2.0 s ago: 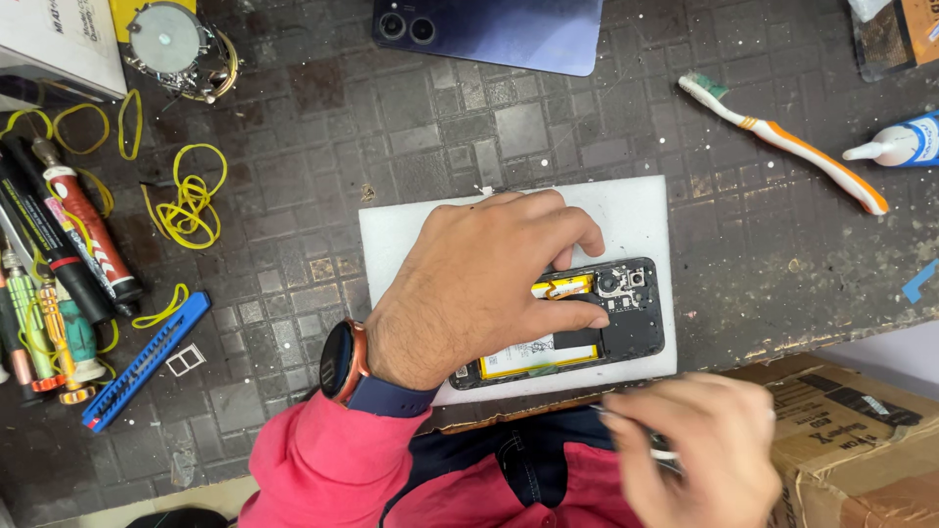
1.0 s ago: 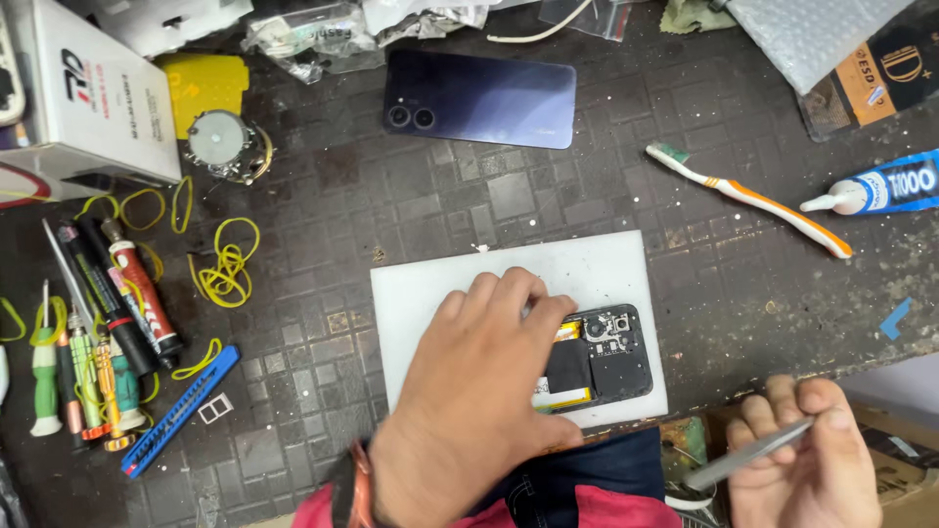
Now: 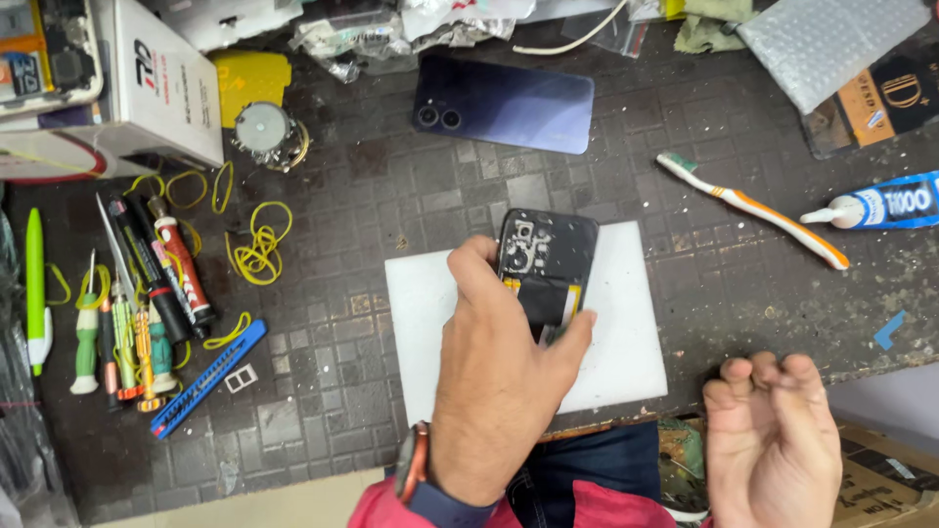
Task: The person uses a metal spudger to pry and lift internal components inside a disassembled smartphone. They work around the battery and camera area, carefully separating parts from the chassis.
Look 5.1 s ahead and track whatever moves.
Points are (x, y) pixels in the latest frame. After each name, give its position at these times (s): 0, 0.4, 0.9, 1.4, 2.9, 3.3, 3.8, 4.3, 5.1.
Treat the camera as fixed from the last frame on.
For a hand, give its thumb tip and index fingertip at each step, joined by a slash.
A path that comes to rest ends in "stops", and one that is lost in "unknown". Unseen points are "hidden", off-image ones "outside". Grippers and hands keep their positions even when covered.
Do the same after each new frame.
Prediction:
disassembled smartphone with exposed battery: (534, 305) (539, 332) (533, 334) (533, 324) stops
metal tweezers with flat prying end: (766, 384) (775, 358) (745, 450) (675, 467) (643, 454) (685, 426) (708, 415) (666, 408) (626, 407)
left hand: (587, 310)/(495, 248) (555, 314)/(474, 249) (559, 316)/(464, 250) (571, 319)/(468, 244) (564, 318)/(469, 243) (555, 324)/(462, 241) (550, 315)/(483, 246) (551, 317)/(485, 259) (554, 316)/(484, 261)
right hand: (784, 380)/(786, 373) (778, 415)/(753, 398) (677, 428)/(706, 435) (626, 425)/(648, 419) (596, 385)/(618, 395) (641, 432)/(663, 375) (810, 483)/(696, 373) (646, 399)/(654, 383) (604, 392)/(626, 401)

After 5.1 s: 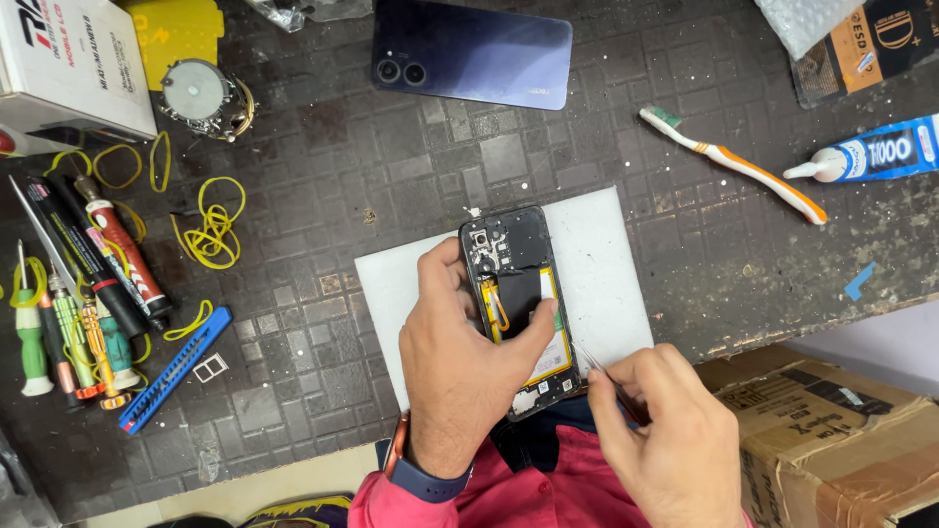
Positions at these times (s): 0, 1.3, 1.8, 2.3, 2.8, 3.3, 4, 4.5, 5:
metal tweezers with flat prying end: (619, 390) hidden (763, 256) (724, 374) (634, 411) (622, 410) (625, 404) (629, 399) (737, 392)
right hand: (596, 374)/(619, 383) (698, 333)/(707, 347) (795, 305)/(770, 304) (651, 371)/(663, 359) (586, 360)/(614, 370) (582, 346)/(605, 364) (581, 339)/(603, 360) (581, 338)/(604, 350) (684, 365)/(677, 340)

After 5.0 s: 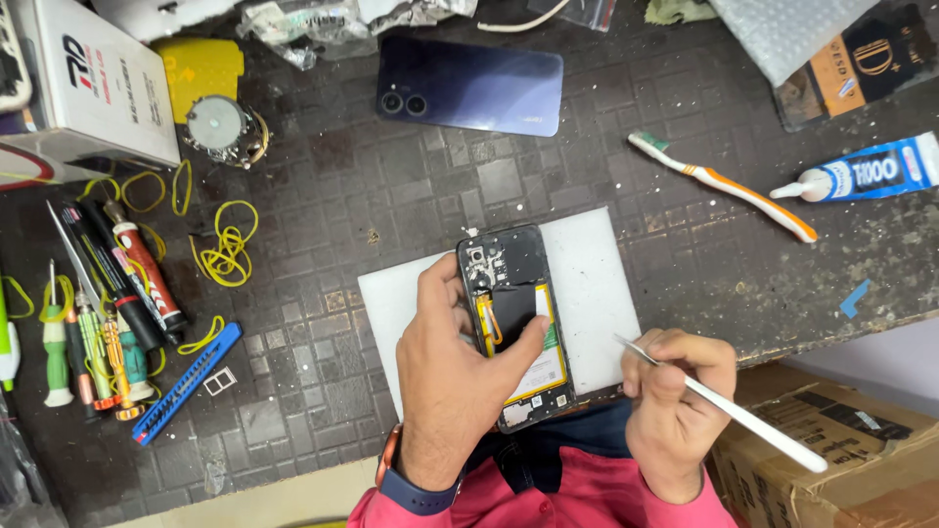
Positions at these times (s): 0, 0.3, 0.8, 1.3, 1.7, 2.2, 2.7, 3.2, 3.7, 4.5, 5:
metal tweezers with flat prying end: (716, 399) (697, 378) (649, 406) (607, 430) (616, 447) (601, 368) (596, 370) (586, 362) (596, 369) stops
left hand: (541, 316)/(465, 252) (537, 314)/(446, 243) (534, 305)/(447, 245) (517, 305)/(428, 246) (513, 299)/(434, 238) (518, 302)/(442, 244) (526, 300)/(464, 264) (530, 301)/(471, 257) stops
right hand: (665, 374)/(660, 350) (650, 407)/(698, 309) (681, 389)/(696, 360) (622, 471)/(638, 474) (594, 425)/(609, 425) (580, 346)/(594, 345) (571, 344)/(585, 353) (564, 328)/(575, 344) (573, 329)/(582, 342) (570, 327)/(580, 345) (576, 329)/(583, 335)

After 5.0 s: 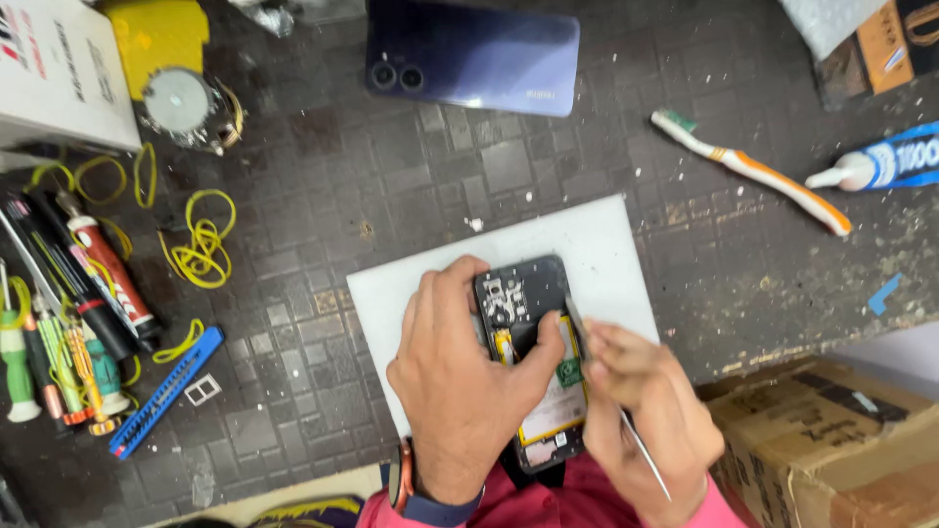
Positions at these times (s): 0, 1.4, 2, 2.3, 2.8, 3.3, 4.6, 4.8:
disassembled smartphone with exposed battery: (537, 362) (536, 371) (534, 373) (535, 370) (533, 369) (535, 375) (548, 393) (545, 391)
metal tweezers with flat prying end: (616, 399) (614, 373) (609, 384) (605, 390) (611, 370) (620, 377) (576, 267) (571, 270)
left hand: (547, 312)/(479, 264) (545, 320)/(481, 272) (544, 318)/(478, 269) (546, 319)/(480, 272) (541, 321)/(474, 277) (544, 324)/(476, 272) (556, 343)/(480, 288) (553, 340)/(477, 288)
right hand: (597, 348)/(606, 359) (584, 330)/(594, 347) (580, 328)/(588, 344) (576, 322)/(589, 347) (582, 326)/(593, 343) (579, 322)/(597, 348) (564, 288)/(595, 286) (562, 285)/(596, 290)

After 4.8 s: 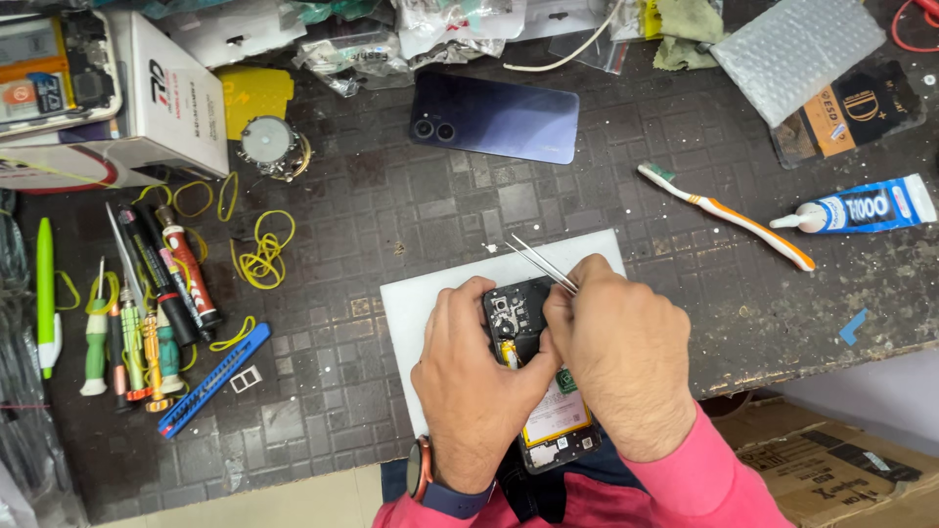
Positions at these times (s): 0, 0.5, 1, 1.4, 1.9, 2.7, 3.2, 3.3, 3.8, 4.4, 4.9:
disassembled smartphone with exposed battery: (540, 373) (539, 367) (537, 370) (538, 368) (537, 365) (533, 358) (540, 364) (545, 368) (570, 375) (538, 360) (530, 376)
metal tweezers with flat prying end: (565, 280) (694, 218) (571, 273) (552, 268) (579, 246) (672, 375) (595, 454) (608, 451) (682, 415) (689, 390) (764, 433)
white foam pad: (512, 333) (512, 333) (512, 333) (512, 333) (512, 333) (512, 333) (512, 333) (512, 333) (512, 333) (512, 333) (528, 361)
left hand: (548, 331)/(486, 284) (549, 326)/(488, 282) (545, 327)/(486, 283) (545, 328)/(486, 282) (546, 325)/(485, 281) (544, 318)/(482, 272) (522, 303)/(510, 268) (523, 308)/(510, 272) (519, 345)/(497, 322) (502, 366)/(480, 324) (494, 404)/(438, 370)
right hand: (557, 292)/(586, 297) (670, 254)/(673, 267) (560, 295)/(578, 288) (555, 288)/(577, 290) (580, 271)/(602, 267) (651, 388)/(647, 392) (572, 462)/(561, 443) (581, 460)/(570, 434) (658, 435)/(650, 430) (664, 412)/(649, 392) (752, 438)/(703, 415)

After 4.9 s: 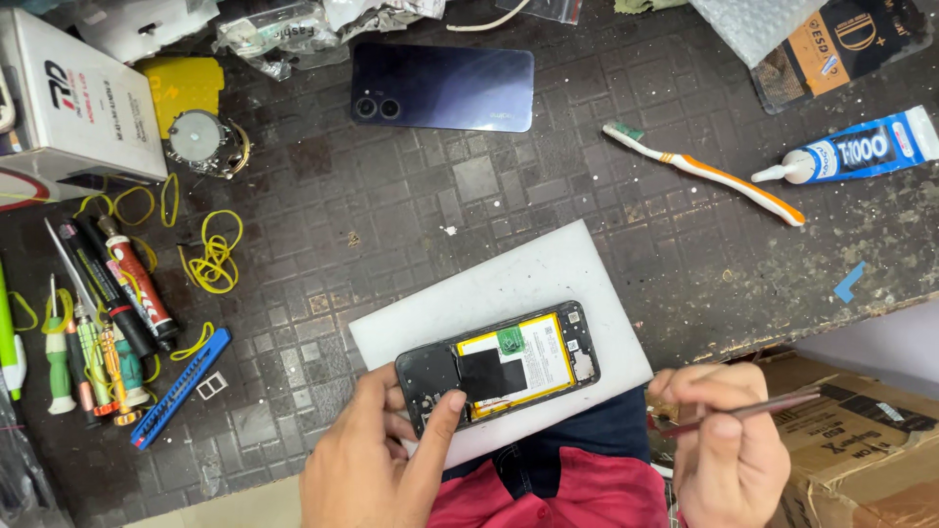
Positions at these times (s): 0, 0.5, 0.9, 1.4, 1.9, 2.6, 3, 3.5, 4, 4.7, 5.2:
disassembled smartphone with exposed battery: (497, 367) (503, 336) (500, 346) (497, 359) (502, 364) stops
metal tweezers with flat prying end: (741, 412) (722, 416) (699, 442) (647, 385) (707, 388) (687, 437) (643, 428) (636, 422) (637, 434) (631, 403) (687, 358)
white foam pad: (499, 349) (507, 321) (503, 328) stops
left hand: (457, 400)/(402, 367) (454, 357)/(371, 291) (475, 373)/(410, 318) (507, 422)/(463, 312) (505, 414)/(486, 321) (566, 407)/(553, 303) (562, 404)/(551, 303) stops
right hand: (728, 419)/(679, 396) (711, 423)/(664, 407) (697, 455)/(653, 418) (606, 394)/(649, 366) (706, 405)/(689, 410) (657, 413)/(676, 406) (611, 388)/(628, 387) (606, 369)/(620, 373) (602, 370)/(622, 376) (598, 353)/(618, 362) (650, 335)/(668, 336)

